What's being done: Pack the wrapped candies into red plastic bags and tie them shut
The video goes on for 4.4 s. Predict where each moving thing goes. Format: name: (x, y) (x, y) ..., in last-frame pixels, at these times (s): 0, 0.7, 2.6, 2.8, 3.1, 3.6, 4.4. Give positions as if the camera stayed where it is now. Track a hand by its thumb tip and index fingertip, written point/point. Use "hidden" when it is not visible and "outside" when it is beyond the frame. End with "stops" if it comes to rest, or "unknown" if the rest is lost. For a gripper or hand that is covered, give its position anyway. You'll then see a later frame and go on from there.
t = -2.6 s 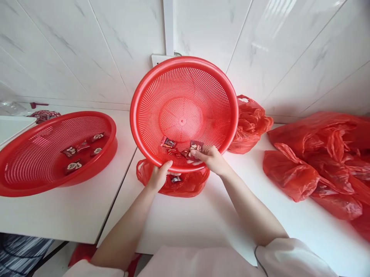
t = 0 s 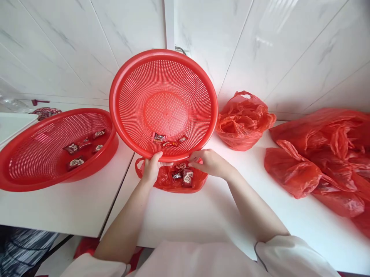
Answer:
red plastic colander basket: (164, 106) (201, 117) hidden hidden (184, 106) (195, 112) (178, 105)
red and gold wrapped candy: (170, 143) (184, 159) (191, 176) (179, 177) (172, 176) stops
small red wrapped candy: (183, 139) (183, 139) (183, 139) (183, 139) (189, 144) (193, 157) hidden
left hand: (163, 151)/(159, 142) (179, 162)/(183, 161) unknown
right hand: (192, 164)/(190, 164) (186, 161)/(179, 157) (189, 182)/(183, 180) (184, 179)/(179, 176) (193, 154)/(187, 151) (192, 161)/(186, 152) (185, 173)/(178, 167)

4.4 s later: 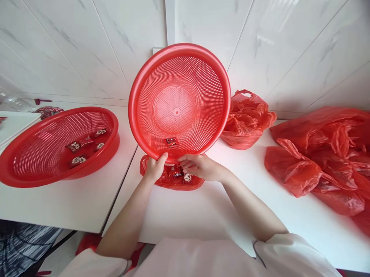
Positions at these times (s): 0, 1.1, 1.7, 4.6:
red plastic colander basket: (179, 104) (155, 94) (147, 91) (26, 165)
pink-edged dark wrapped candy: (171, 142) (187, 151) hidden hidden
left hand: (167, 152)/(168, 152) (155, 147)/(150, 136) (154, 147)/(149, 136) unknown
right hand: (186, 170)/(178, 164) (192, 151)/(184, 145) (183, 164)/(175, 155) (103, 168)/(101, 159)

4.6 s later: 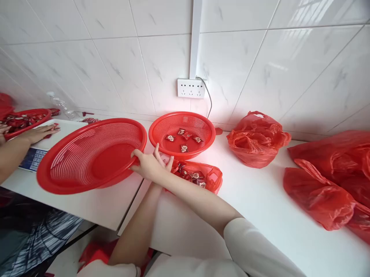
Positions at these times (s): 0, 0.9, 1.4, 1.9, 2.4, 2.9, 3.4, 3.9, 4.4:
red plastic colander basket: (94, 155) (101, 147) stops
red plastic bag: (195, 177) (195, 177) (192, 180) (214, 173) (246, 185) (218, 173) (212, 184) (214, 163) (214, 184)
right hand: (133, 166)/(132, 160) (145, 190)/(135, 179) (211, 185)/(215, 181) (253, 137)/(252, 140) (224, 136)/(214, 139) (228, 148)/(230, 147) (232, 173)/(240, 178) (208, 173)/(204, 148) (216, 155)/(209, 156)

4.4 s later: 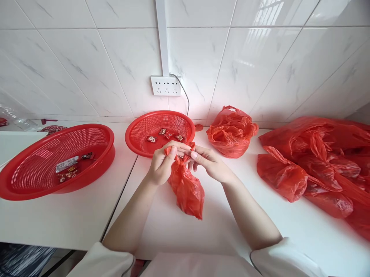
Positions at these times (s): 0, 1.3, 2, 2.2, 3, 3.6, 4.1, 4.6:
red plastic bag: (187, 187) (207, 179) (335, 167) (331, 168) (332, 174) (332, 174) hidden hidden
red plastic bag: hidden hidden hidden hidden (251, 140) (252, 128) (223, 142) (186, 159)
red bag stuffed with spare bags: (232, 132) (232, 132) (232, 132) (232, 132) (233, 147) (230, 144) (223, 158) (227, 150)
left hand: (174, 148)/(189, 148) (182, 152)/(182, 148) (179, 147)/(178, 145) (180, 150)/(179, 149) (184, 156)/(185, 154) (189, 161)/(189, 160) (201, 169)/(198, 151) (185, 151)/(180, 139)
right hand: (191, 155)/(185, 157) (201, 165)/(206, 152) (356, 164)/(358, 151) (320, 160)/(331, 154) (246, 150)/(241, 147) (270, 132)/(266, 132) unknown

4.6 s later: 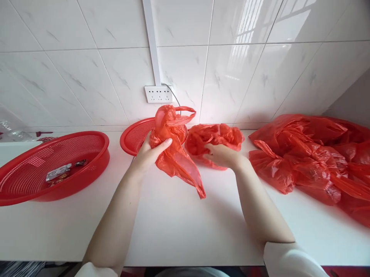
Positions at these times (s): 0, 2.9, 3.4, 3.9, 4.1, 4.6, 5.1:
red plastic bag: (175, 150) (183, 182) (182, 182) (181, 181) (180, 174) stops
red bag stuffed with spare bags: (214, 143) (217, 135) stops
left hand: (172, 140)/(169, 133) (177, 176)/(175, 174) (172, 191)/(178, 173) (175, 188)/(174, 169) (168, 170)/(163, 176) (166, 176)/(161, 186) (153, 154)/(164, 159)
right hand: (203, 150)/(205, 155) (203, 180)/(196, 184) (203, 190)/(189, 166) (196, 189)/(188, 171) (198, 170)/(197, 174) (199, 179)/(192, 166) (200, 172)/(195, 166)

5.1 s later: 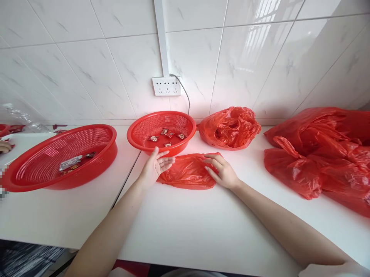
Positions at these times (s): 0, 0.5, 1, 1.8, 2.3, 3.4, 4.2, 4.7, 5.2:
red plastic colander basket: (162, 133) (161, 132) (163, 134) (164, 134) (165, 135) (173, 128) (140, 111) (161, 113) (165, 114)
dark red and white wrapped candy: hidden hidden hidden hidden hidden (178, 152) (189, 151) (190, 171) (190, 171)
dark red wrapped candy: hidden hidden hidden hidden hidden hidden (169, 138) (182, 144) (192, 146)
left hand: (160, 147)/(170, 153) (161, 154)/(173, 158) (157, 154)/(173, 162) (156, 155)/(174, 162) (156, 155)/(169, 164) (170, 168)/(173, 161) (159, 158)/(160, 158) (171, 165)/(173, 161) unknown
right hand: (208, 168)/(203, 162) (208, 173)/(201, 166) (210, 172)/(203, 167) (212, 171)/(205, 168) (211, 172)/(205, 168) (177, 158)/(177, 148) (191, 154)/(187, 152) (189, 151)/(186, 149) (194, 149)/(191, 150)

